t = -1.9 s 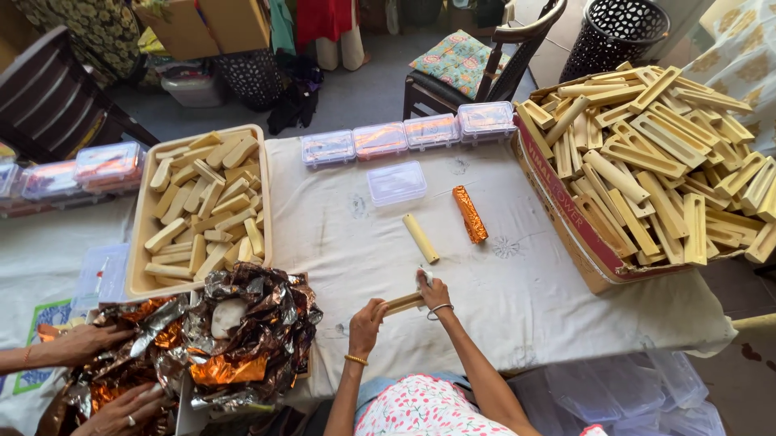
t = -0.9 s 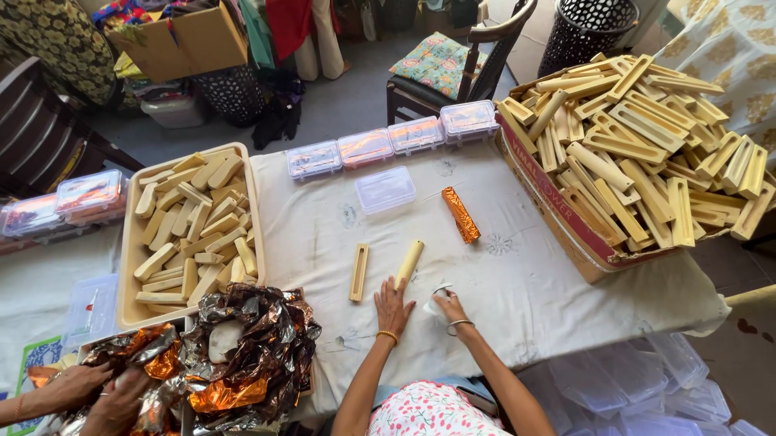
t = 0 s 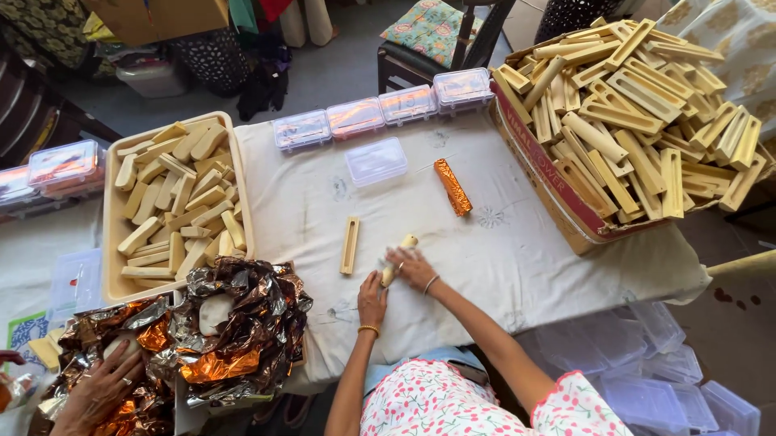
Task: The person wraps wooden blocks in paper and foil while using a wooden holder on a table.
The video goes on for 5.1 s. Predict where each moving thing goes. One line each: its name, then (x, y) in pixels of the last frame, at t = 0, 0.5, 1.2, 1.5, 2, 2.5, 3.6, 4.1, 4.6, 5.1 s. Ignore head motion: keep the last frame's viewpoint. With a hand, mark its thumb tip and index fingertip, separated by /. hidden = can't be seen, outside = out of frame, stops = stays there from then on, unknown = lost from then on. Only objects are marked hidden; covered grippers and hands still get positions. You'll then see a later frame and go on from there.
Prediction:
slotted wooden holder: (398, 260) (399, 263) (399, 262) (397, 268) (400, 262) (401, 261) (400, 282) (406, 275) (406, 281) (399, 274)
small white wiping cloth: (393, 258) (395, 262) (393, 266) (406, 242) (395, 257) (390, 276) (416, 265) (415, 251) (438, 253) (386, 290)
left hand: (386, 290)/(380, 271) (388, 293)/(381, 276) (389, 293)/(382, 279) (390, 293)/(382, 281) (390, 292)/(382, 281) (387, 292)/(380, 283) (385, 292)/(386, 280) (408, 288)/(407, 297) (403, 291)/(395, 283) (375, 276)/(388, 287)
right hand: (395, 273)/(382, 256) (414, 270)/(392, 256) (404, 275)/(384, 262) (413, 256)/(398, 238) (411, 272)/(386, 256) (396, 293)/(380, 273) (414, 250)/(418, 259) (415, 243)/(413, 249) (434, 247)/(443, 246) (387, 299)/(383, 292)

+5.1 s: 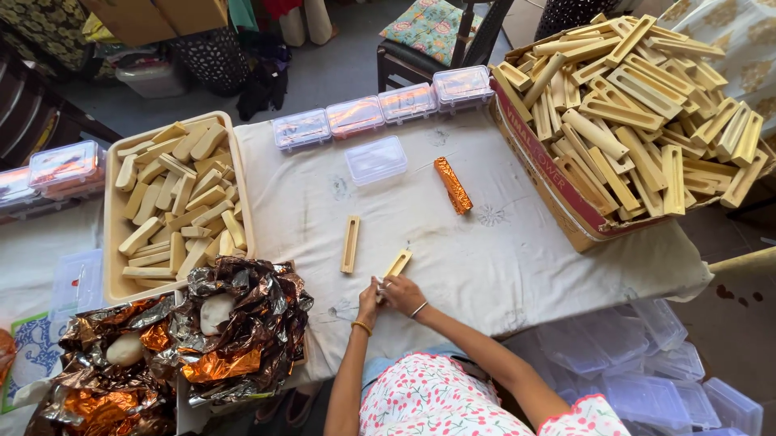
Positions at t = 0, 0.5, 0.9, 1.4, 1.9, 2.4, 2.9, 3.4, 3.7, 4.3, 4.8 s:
small white wiping cloth: (382, 286) (392, 270) (405, 260) (389, 276) (388, 272) (401, 251) (400, 243) (377, 278) (395, 257) (392, 261) (388, 278)
right hand: (382, 294)/(378, 288) (393, 282)/(391, 276) (411, 263)/(403, 261) (398, 284)/(388, 274) (396, 285)/(385, 267) (389, 265)/(390, 247) (392, 263)/(390, 244) (379, 295)/(369, 279) (405, 269)/(387, 252) (393, 279)/(377, 263) (393, 288)/(386, 281)

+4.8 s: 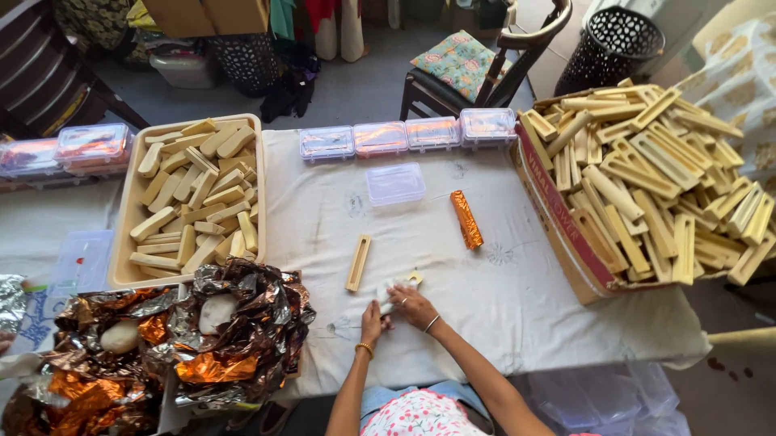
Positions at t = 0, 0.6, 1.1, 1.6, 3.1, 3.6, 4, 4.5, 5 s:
slotted wooden holder: (400, 293) (411, 296) (404, 299) (409, 299) (418, 270) (409, 267) (428, 279) (411, 270) (421, 284)
small white wiping cloth: (393, 297) (396, 303) (417, 278) (398, 298) (424, 263) (412, 275) (442, 270) (416, 275) (435, 268)
left hand: (372, 297)/(386, 302) (383, 292)/(395, 300) (386, 295)/(396, 304) (392, 294)/(397, 308) (416, 291)/(412, 297) (409, 290)/(403, 293) (418, 300)/(412, 308) (405, 293)/(403, 301) (412, 300)/(410, 313)
right hand: (396, 307)/(390, 299) (400, 313)/(399, 296) (427, 291)/(419, 282) (407, 313)/(402, 302) (423, 260)/(420, 264) (411, 275)/(407, 273) (442, 267)/(440, 264) (409, 278)/(406, 276) (430, 269)/(440, 260)

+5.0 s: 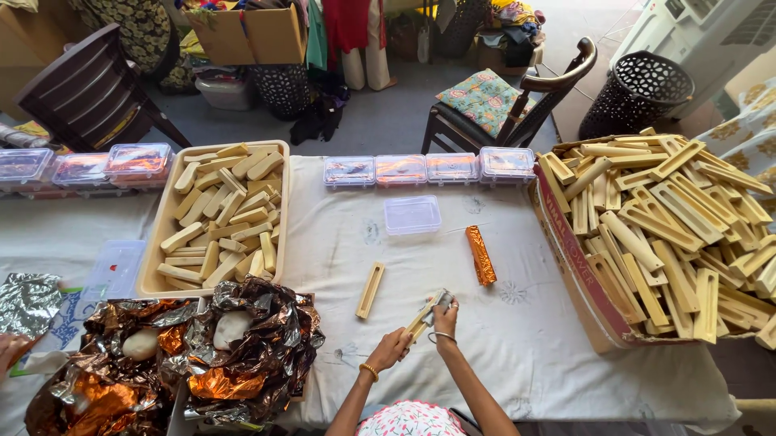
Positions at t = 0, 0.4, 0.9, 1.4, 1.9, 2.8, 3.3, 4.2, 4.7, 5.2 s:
slotted wooden holder: (423, 317) (410, 316) (394, 318) (420, 323) (406, 316) (436, 317) (405, 291) (420, 307) (422, 311) (426, 324)
small white wiping cloth: (439, 302) (412, 319) (390, 335) (437, 300) (411, 320) (447, 302) (402, 309) (418, 314) (428, 300) (438, 302)
left hand: (413, 332)/(409, 346) (398, 335)/(397, 343) (394, 340)/(394, 346) (409, 350)/(409, 357) (401, 343)/(402, 349) (422, 341)/(420, 343) (402, 322)/(405, 329) (411, 329)/(406, 325) (417, 341)/(414, 350) (417, 349)/(414, 363)
right hand: (434, 302)/(445, 293) (405, 323)/(409, 313) (395, 317)/(384, 321) (433, 297)/(419, 305) (403, 318)/(399, 325) (447, 296)/(439, 302) (418, 307)/(397, 319) (417, 313)/(408, 314) (424, 309)/(421, 308) (436, 305)/(435, 299)

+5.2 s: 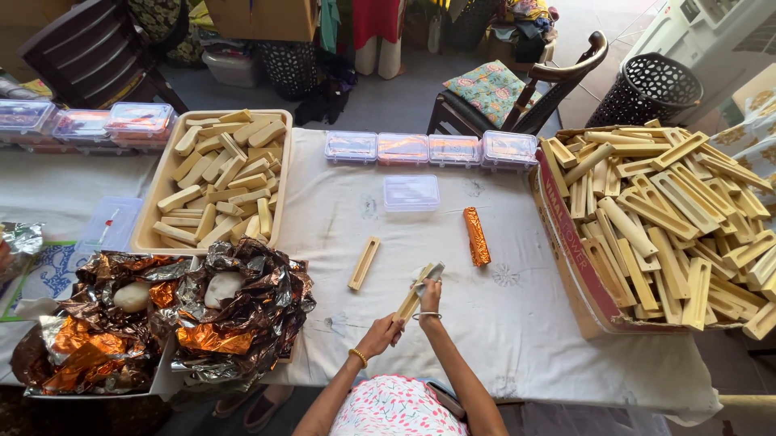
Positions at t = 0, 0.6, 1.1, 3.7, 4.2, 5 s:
slotted wooden holder: (415, 294) (384, 290) (381, 294) (400, 294) (400, 295) (401, 270)
small white wiping cloth: (428, 276) (385, 293) (386, 297) (410, 298) (409, 300) (410, 284)
left hand: (405, 318)/(401, 331) (374, 255)/(377, 248) (364, 273)/(372, 267) unknown
right hand: (426, 279)/(425, 273) (395, 298)/(388, 287) (395, 302)/(386, 288) (410, 311)/(411, 296) (409, 308)/(413, 294) (407, 286)/(411, 274)

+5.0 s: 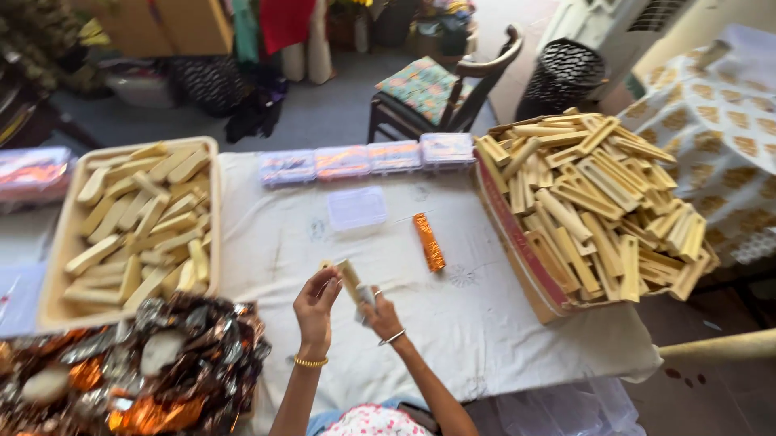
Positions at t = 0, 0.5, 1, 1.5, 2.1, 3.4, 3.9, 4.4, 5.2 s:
slotted wooden holder: (354, 288) (346, 318) (334, 311) (365, 344) (354, 332) (360, 313) (366, 320) (368, 319) (344, 298)
small white wiping cloth: (365, 300) (354, 316) (356, 328) (354, 327) (359, 346) hidden hidden hidden (349, 326)
left hand: (332, 283)/(331, 271) (341, 298)/(341, 286) (312, 286)/(313, 274) (348, 304)/(354, 296) (336, 301)/(342, 293) unknown
right hand: (362, 303)/(365, 290) (354, 321)/(348, 304) (351, 322)/(347, 316) (351, 316)/(343, 306) (345, 317)/(336, 337) (376, 345)/(385, 321) (390, 367)/(398, 343) (368, 328)/(377, 308) (353, 310)/(353, 303)

